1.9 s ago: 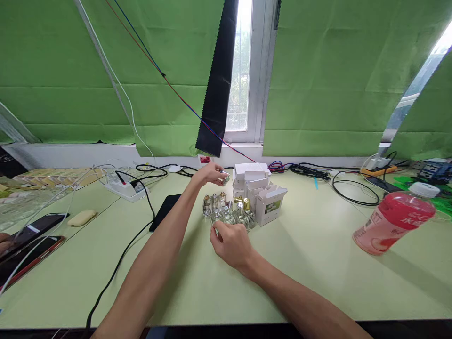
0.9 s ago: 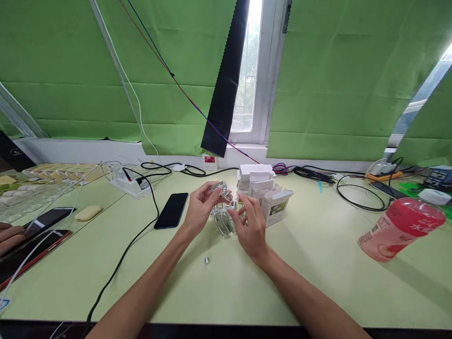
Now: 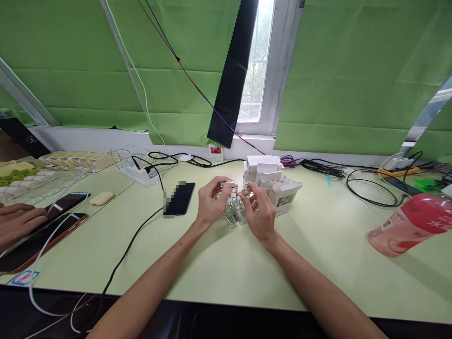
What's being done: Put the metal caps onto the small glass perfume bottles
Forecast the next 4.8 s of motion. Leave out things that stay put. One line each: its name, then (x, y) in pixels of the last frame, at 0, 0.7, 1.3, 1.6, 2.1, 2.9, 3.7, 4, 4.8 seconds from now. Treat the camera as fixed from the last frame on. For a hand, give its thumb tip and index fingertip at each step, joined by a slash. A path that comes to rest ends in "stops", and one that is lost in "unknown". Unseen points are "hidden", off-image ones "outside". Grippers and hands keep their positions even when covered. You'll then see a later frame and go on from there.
bunch of silver metal caps: (226, 190) (221, 189) (220, 191) (221, 191) (221, 192) (227, 202) stops
left hand: (232, 183)/(232, 183) (228, 183)/(229, 183) (230, 186)/(226, 188) (230, 187)/(232, 186) (227, 186)/(229, 187) (232, 207)/(235, 198) (241, 208)/(234, 208) stops
right hand: (244, 197)/(246, 182) (240, 197)/(238, 187) (238, 200)/(235, 191) (237, 201)/(235, 193) (236, 202)/(233, 195) (239, 199)/(233, 194) stops

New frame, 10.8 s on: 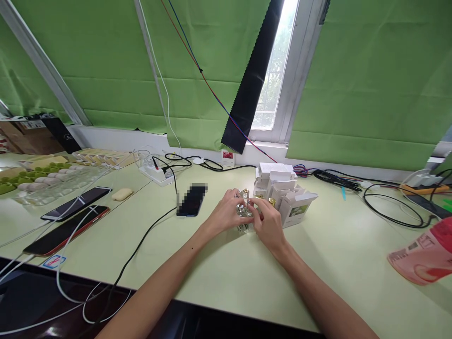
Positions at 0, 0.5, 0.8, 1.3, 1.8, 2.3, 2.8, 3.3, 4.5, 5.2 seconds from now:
bunch of silver metal caps: (242, 209) (242, 209) (242, 209) (242, 210) (243, 210) (243, 209) (237, 205) (230, 200) (231, 198) (228, 194)
left hand: (254, 217)/(245, 213) (252, 216)/(245, 213) (252, 217)/(245, 213) (252, 216)/(246, 213) (252, 217)/(246, 213) (251, 216)/(245, 213) (249, 216)/(246, 203) (244, 206)/(241, 206) (236, 185)/(231, 200) (230, 190)/(229, 183)
right hand: (253, 206)/(247, 202) (251, 205)/(250, 210) (253, 206)/(247, 202) (252, 205)/(249, 208) (252, 207)/(247, 202) (251, 205)/(247, 208) (251, 206)/(247, 205) (251, 206)/(249, 204) (243, 216)/(240, 208) (244, 216)/(241, 209)

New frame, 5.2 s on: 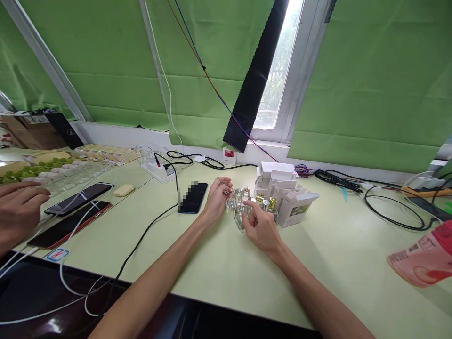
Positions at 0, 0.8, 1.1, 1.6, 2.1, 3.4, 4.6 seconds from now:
bunch of silver metal caps: (229, 192) (231, 191) (236, 192) (236, 192) (235, 200) (237, 205) hidden
left hand: (231, 188)/(230, 181) (233, 178)/(234, 186) (238, 182)/(242, 187) (244, 190)/(243, 189) (244, 199)/(245, 192) (247, 207)/(247, 197) (241, 211)/(244, 195)
right hand: (245, 214)/(241, 207) (246, 212)/(243, 206) (247, 211)/(245, 205) (246, 211)/(246, 204) (250, 209)/(250, 199) (253, 207)/(245, 197) (244, 205)/(236, 202)

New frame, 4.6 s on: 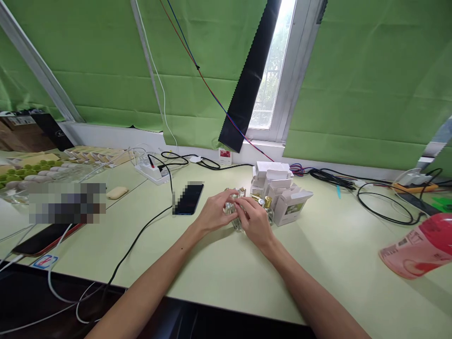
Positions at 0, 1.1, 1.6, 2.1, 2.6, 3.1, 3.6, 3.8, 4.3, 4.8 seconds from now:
left hand: (237, 211)/(240, 195) (236, 211)/(241, 197) (236, 211)/(241, 198) (238, 211)/(240, 198) (241, 213)/(242, 198) (239, 212)/(242, 198) (239, 213)/(243, 198) (238, 212)/(242, 198) (243, 212)/(243, 198) (246, 214)/(244, 200)
right hand: (240, 206)/(231, 203) (239, 206)/(232, 201) (240, 207)/(232, 200) (238, 204)/(233, 205) (241, 205)/(232, 202) (237, 205)/(233, 204) (241, 205)/(233, 204) (239, 204)/(234, 205) (242, 205)/(242, 194) (248, 203)/(243, 198)

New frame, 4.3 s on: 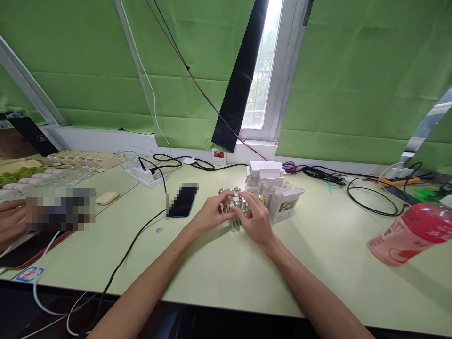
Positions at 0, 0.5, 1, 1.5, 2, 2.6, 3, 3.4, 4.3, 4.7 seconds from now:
small silver metal cap: (159, 231) (159, 231) (159, 231) (159, 231) (178, 217) (200, 202) (222, 181) (226, 187) (228, 188) (230, 190)
left hand: (237, 212)/(237, 198) (240, 214)/(238, 200) (238, 212)/(239, 201) (238, 215)/(238, 198) (176, 218)/(170, 217) (199, 206)/(203, 213) (228, 180)/(228, 187) (228, 190)/(230, 189) (232, 188)/(233, 185) (233, 189)/(233, 187)
right hand: (236, 206)/(235, 195) (241, 203)/(236, 198) (236, 205)/(232, 203) (236, 206)/(233, 200) (243, 205)/(237, 201) (243, 205)/(236, 202) (248, 201)/(243, 197) (257, 198)/(251, 193) (254, 198)/(249, 196) (253, 199)/(248, 196)

